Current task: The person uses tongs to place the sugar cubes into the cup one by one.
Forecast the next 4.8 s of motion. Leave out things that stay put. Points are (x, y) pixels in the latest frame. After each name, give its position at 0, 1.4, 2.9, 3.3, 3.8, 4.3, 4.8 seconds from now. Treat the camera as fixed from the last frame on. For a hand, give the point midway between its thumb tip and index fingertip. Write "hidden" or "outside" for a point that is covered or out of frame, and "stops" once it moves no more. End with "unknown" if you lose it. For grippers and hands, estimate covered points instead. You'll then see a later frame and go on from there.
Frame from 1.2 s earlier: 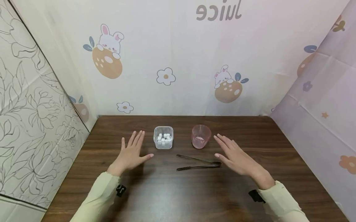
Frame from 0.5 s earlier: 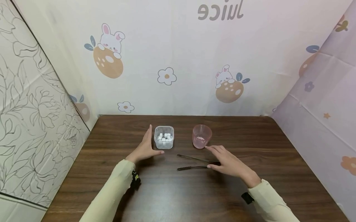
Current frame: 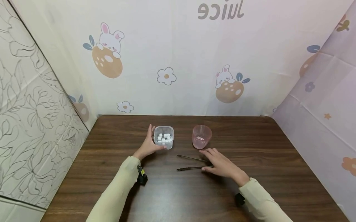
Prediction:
dark metal tongs: (199, 163) (199, 163) (193, 151) (190, 145) (187, 138) (183, 135) (177, 135)
right hand: (207, 161) (207, 165) (207, 156) (203, 148) (198, 142) (192, 137) (186, 136)

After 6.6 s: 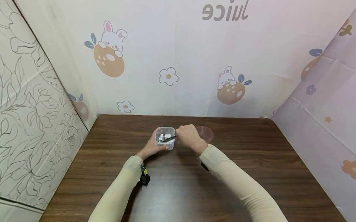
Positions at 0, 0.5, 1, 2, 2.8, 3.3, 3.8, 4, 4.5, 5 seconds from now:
dark metal tongs: (174, 138) (174, 137) (175, 134) (184, 131) (196, 126) (207, 125) (214, 127) (218, 127) (220, 131) (217, 136)
white sugar cube: (162, 141) (162, 140) (162, 138) (166, 134) (176, 127) (188, 125) (194, 126) (198, 127) (201, 131) (200, 136)
right hand: (185, 138) (185, 138) (185, 136) (192, 132) (204, 127) (216, 125) (223, 128) (227, 128) (229, 132) (226, 138)

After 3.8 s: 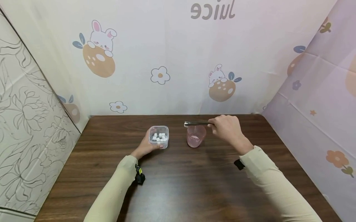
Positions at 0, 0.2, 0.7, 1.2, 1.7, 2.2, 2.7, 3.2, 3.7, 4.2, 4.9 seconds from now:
dark metal tongs: (206, 124) (210, 124) (212, 127) (209, 133) (206, 133) (205, 133) (206, 133) (208, 129) (209, 122) (196, 124) (181, 127)
white sugar cube: (186, 124) (190, 124) (194, 128) (193, 134) (192, 135) (192, 136) hidden hidden hidden hidden hidden
right hand: (215, 124) (218, 124) (221, 128) (218, 134) (216, 135) (215, 134) (215, 135) (218, 131) (217, 123) (203, 125) (189, 128)

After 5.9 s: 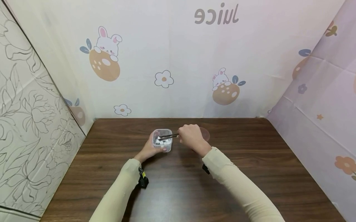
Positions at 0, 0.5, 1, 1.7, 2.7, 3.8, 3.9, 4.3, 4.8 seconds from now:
dark metal tongs: (175, 136) (173, 138) (171, 137) (169, 138) (170, 138) (180, 134) (182, 133) (192, 131) (205, 129)
white sugar cube: hidden hidden hidden (159, 141) (159, 140) (163, 135) (165, 134) (173, 131) (185, 128)
right hand: (185, 137) (184, 140) (183, 139) (180, 139) (182, 138) (190, 135) (191, 135) (200, 133) (214, 132)

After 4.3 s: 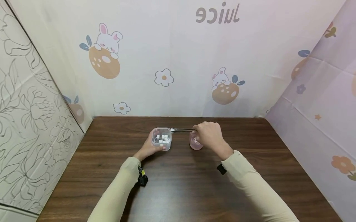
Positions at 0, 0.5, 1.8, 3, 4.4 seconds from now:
dark metal tongs: (192, 130) (205, 128) (214, 133) (208, 135) (214, 129)
white sugar cube: (172, 129) (185, 127) (196, 133) (197, 138) hidden
right hand: (200, 131) (213, 131) (223, 136) (218, 137) (223, 132)

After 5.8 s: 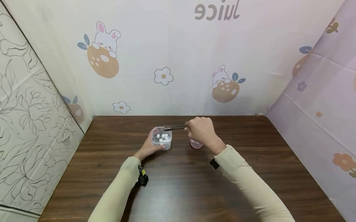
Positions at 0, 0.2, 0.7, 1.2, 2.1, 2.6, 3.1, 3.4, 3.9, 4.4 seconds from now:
dark metal tongs: (184, 127) (179, 130) (172, 133) (170, 133) (167, 132) (167, 133) (169, 132) (174, 130) (186, 126) (200, 124)
white sugar cube: (158, 136) (158, 136) (158, 136) (158, 136) (158, 136) (158, 136) (158, 134) (160, 132) (168, 127) (181, 124)
right hand: (191, 128) (187, 131) (184, 135) (183, 135) (180, 132) (179, 133) (181, 133) (185, 132) (195, 128) (211, 127)

